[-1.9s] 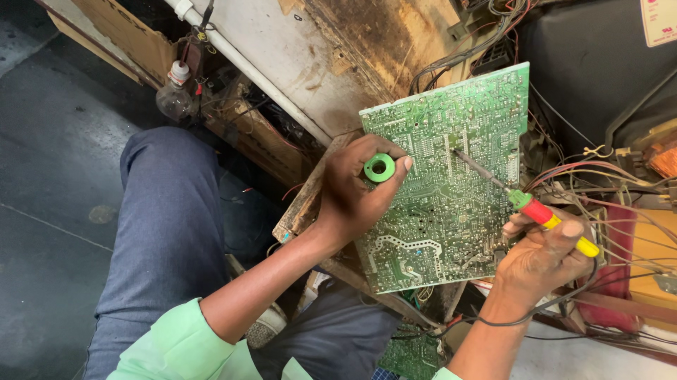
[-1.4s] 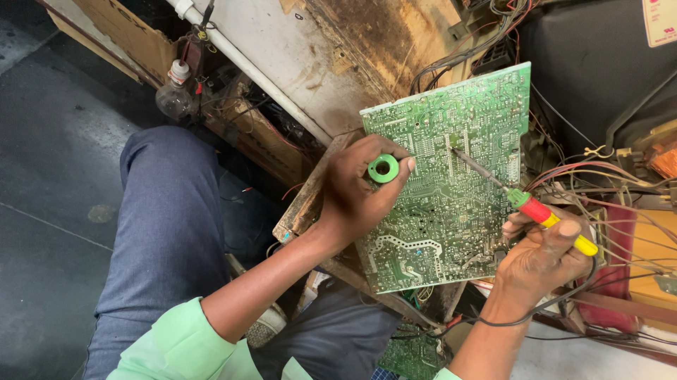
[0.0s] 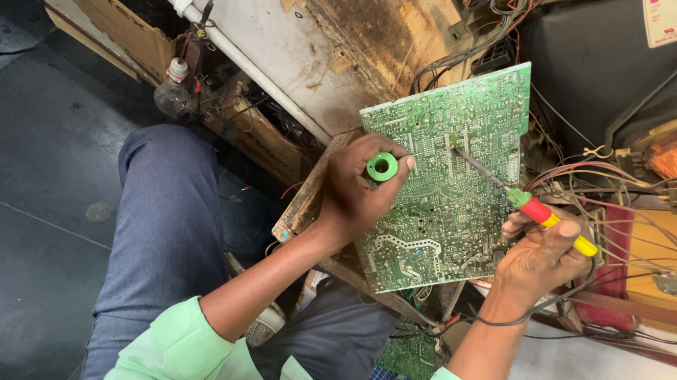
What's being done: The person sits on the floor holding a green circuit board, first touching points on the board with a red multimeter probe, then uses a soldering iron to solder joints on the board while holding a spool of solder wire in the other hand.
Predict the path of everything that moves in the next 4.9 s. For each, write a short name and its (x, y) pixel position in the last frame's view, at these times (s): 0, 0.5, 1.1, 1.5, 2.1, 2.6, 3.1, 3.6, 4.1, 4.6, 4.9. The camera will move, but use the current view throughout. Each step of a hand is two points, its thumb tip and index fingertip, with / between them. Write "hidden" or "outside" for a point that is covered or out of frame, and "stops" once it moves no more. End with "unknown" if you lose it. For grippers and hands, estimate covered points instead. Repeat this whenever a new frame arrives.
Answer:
right hand: (568, 232)/(537, 218) (572, 232)/(536, 218) (591, 234)/(550, 222) (581, 225)/(547, 218) (576, 223)/(544, 213) (574, 222)/(543, 212) (575, 223)/(544, 212) (578, 224)/(544, 213) (582, 222)/(548, 214) (575, 224)/(543, 211) (575, 222)/(543, 211)

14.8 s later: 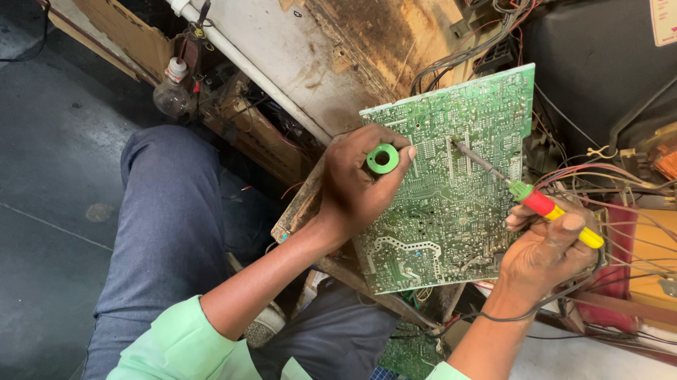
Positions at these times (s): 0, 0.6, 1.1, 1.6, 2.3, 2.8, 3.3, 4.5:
soldering iron with red and yellow handle: (529, 195) (537, 206) (566, 222) (584, 182) (571, 179) stops
green solder wire spool: (382, 158) (378, 161) (369, 168) (403, 178) (413, 164) stops
large green circuit board: (445, 183) (448, 190) (457, 201) (465, 210) (458, 199) stops
left hand: (411, 150)/(402, 152) (407, 155)/(398, 155) (399, 160)/(391, 158) (430, 166)/(422, 163) (440, 156)/(432, 155) stops
right hand: (572, 229)/(542, 212) (587, 240)/(550, 226) (595, 273)/(584, 237) (647, 210)/(621, 190) (627, 195)/(592, 188) (622, 197)/(590, 187) stops

